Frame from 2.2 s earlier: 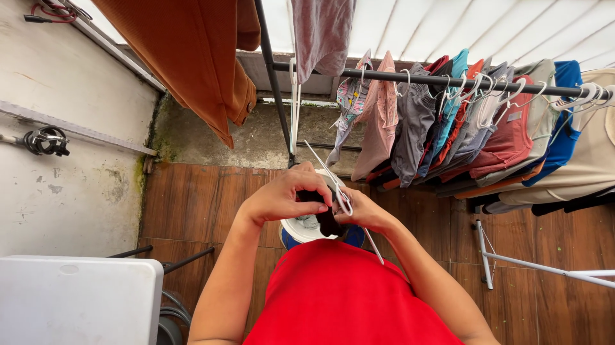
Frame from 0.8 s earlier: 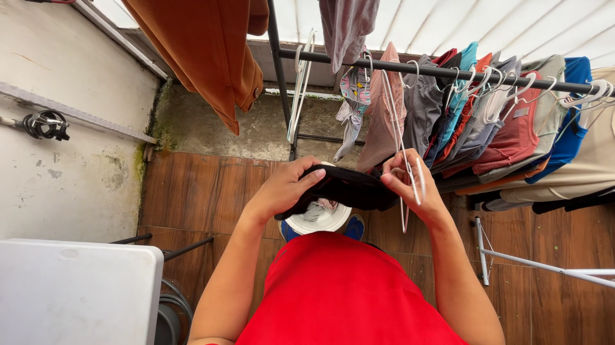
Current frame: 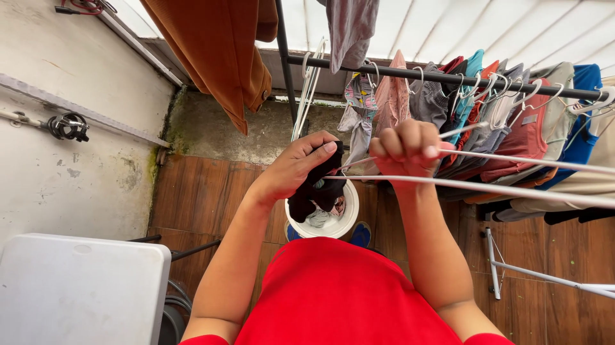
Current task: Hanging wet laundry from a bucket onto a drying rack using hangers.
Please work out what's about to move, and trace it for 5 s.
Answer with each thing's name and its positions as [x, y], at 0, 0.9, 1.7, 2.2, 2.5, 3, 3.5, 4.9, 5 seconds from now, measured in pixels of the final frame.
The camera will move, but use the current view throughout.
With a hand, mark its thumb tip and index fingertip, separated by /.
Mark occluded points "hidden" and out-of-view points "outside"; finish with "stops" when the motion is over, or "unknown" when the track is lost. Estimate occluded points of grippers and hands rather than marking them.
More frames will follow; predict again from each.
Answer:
black garment: [317, 187] [301, 170] [346, 176] [334, 166] [352, 168] [361, 170] [334, 169] [335, 138] [336, 129]
thin white hanger: [461, 165] [345, 148] [365, 146] [348, 155] [335, 144] [346, 147] [354, 151] [355, 105] [355, 95]
left hand: [333, 146]/[342, 153] [272, 152]/[269, 144] [286, 149]/[284, 144] [332, 162]/[333, 159] [307, 155]/[306, 152] [318, 156]/[315, 157] [302, 152]/[303, 150] [315, 145]/[307, 125] [314, 148]/[306, 126]
right hand: [452, 150]/[432, 158] [364, 142]/[365, 140] [377, 153]/[379, 148] [354, 161]/[349, 152] [408, 163]/[407, 155] [425, 169]/[425, 144] [391, 155]/[388, 153] [356, 128]/[359, 122] [357, 116]/[360, 110]

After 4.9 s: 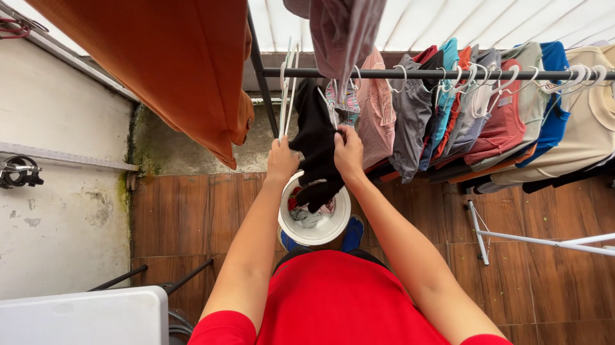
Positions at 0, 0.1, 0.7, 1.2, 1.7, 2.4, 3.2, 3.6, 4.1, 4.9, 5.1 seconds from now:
black garment: [315, 144] [315, 134] [334, 138] [319, 123] stops
light gray-green garment: [307, 218] [307, 218] [307, 218] [307, 218] [307, 218] [300, 219] [298, 239] [316, 244] [367, 263] [349, 210] [338, 225]
left hand: [296, 155]/[285, 135] [296, 158]/[285, 137] [290, 187]/[279, 173] [307, 236]/[297, 229] [309, 253]/[303, 248] [290, 223]/[287, 218] [289, 226]/[294, 220] [292, 220]/[303, 212] [344, 237]/[341, 228] [290, 213]/[288, 212] [294, 208]/[296, 202]
right hand: [337, 133]/[338, 127] [336, 122]/[337, 115] [336, 163]/[346, 142] [354, 227]/[352, 218] [337, 238]/[336, 234] [312, 234]/[302, 227] [327, 240]/[322, 247] [341, 243]/[342, 239] [359, 224]/[353, 210] [387, 183]/[383, 183] [362, 199]/[357, 195]

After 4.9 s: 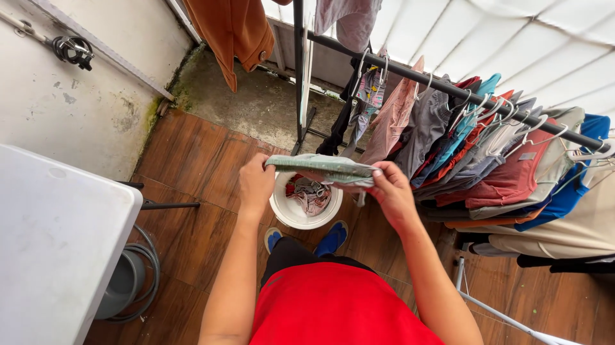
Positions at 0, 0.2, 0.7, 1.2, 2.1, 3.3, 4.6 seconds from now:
light gray-green garment: [322, 170] [307, 183] [271, 157] [266, 144] [263, 138] [291, 122] [295, 97]
thick pale pink plastic hanger: [306, 77] [306, 77] [306, 77] [299, 84] [327, 113] [329, 104] [307, 97]
left hand: [270, 162]/[269, 161] [276, 159]/[281, 155] [277, 147]/[275, 143] [265, 132]/[265, 130] [268, 119]/[270, 122] [299, 98]/[307, 104] [248, 57]/[251, 47]
right hand: [375, 169]/[370, 168] [345, 180]/[343, 175] [278, 94]/[289, 79] [305, 76]/[313, 70] [336, 147]/[337, 149] [361, 119]/[347, 124] [342, 98]/[342, 109]

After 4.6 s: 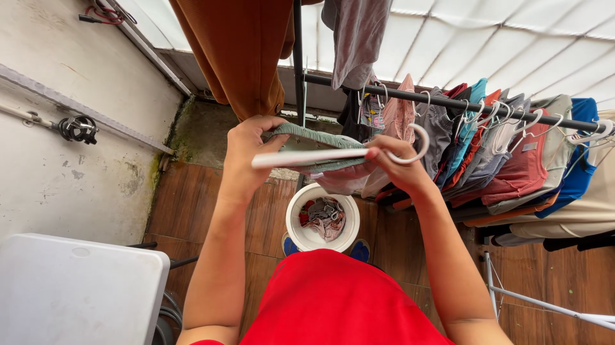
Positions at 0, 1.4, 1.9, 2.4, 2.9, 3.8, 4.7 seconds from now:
light gray-green garment: [332, 158] [338, 179] [349, 178] [341, 167] [362, 182] [355, 174] [386, 166]
thick pale pink plastic hanger: [341, 155] [327, 158] [334, 163] [331, 149] [334, 165] [360, 143] [428, 149]
left hand: [285, 133]/[286, 123] [311, 157]/[302, 160] [304, 169]/[296, 172] [305, 155]/[289, 165] [299, 167]/[291, 171] [364, 212]/[347, 183] [342, 201]/[338, 202]
right hand: [371, 147]/[370, 154] [355, 171]/[355, 161] [392, 158]/[390, 156] [387, 181]/[383, 166] [425, 142]/[422, 143] [387, 173]/[380, 155] [437, 174]/[421, 174]

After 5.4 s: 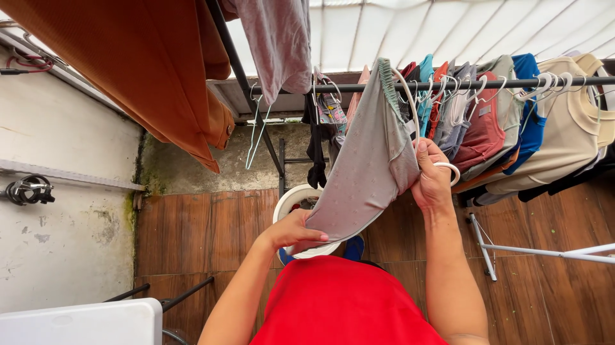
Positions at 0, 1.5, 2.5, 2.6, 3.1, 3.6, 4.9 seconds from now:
light gray-green garment: [367, 168] [282, 217] [299, 199] [297, 205] [292, 216] [283, 216] [306, 186]
thick pale pink plastic hanger: [411, 125] [333, 165] [322, 178] [322, 173] [397, 113] [352, 118] [319, 173]
left hand: [325, 237]/[331, 222] [191, 213]/[201, 226] [296, 187]/[291, 186] [291, 192]/[286, 186] [269, 221]/[281, 215] [264, 212]/[270, 203] [264, 167]/[248, 155]
right hand: [424, 143]/[414, 143] [339, 194]/[341, 182] [340, 188]/[328, 191] [347, 176]/[342, 188] [434, 115]/[410, 122] [397, 114]/[377, 127] [333, 196]/[340, 188]

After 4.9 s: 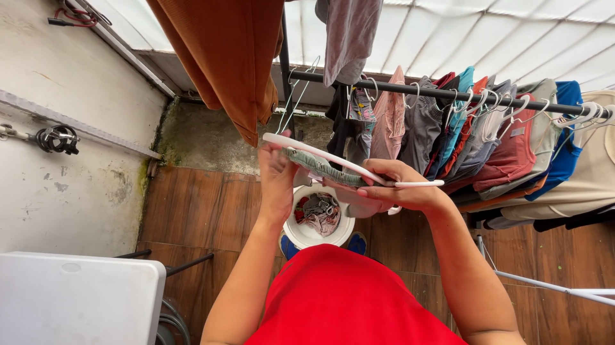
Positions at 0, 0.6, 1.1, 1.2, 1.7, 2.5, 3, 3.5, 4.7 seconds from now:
light gray-green garment: [336, 180] [332, 193] [333, 199] [327, 198] [335, 203] [355, 201] [358, 182] [357, 191] [361, 194]
thick pale pink plastic hanger: [351, 170] [351, 171] [354, 176] [356, 179] [340, 226] [353, 185] [365, 162] [364, 165] [373, 155]
left hand: [298, 153]/[285, 138] [302, 161]/[311, 161] [311, 186]/[322, 180] [305, 184]/[316, 168] [313, 203]/[322, 198] [301, 203]/[322, 181] [328, 167]/[335, 171] [328, 171]/[335, 174] [319, 157]/[328, 167]
right hand: [360, 195]/[369, 189] [366, 185]/[366, 174] [372, 192]/[362, 174] [376, 192]/[371, 178] [365, 230]/[360, 224] [376, 184]/[370, 182] [397, 158]/[416, 139] [398, 198]/[395, 185] [411, 194]/[401, 183]

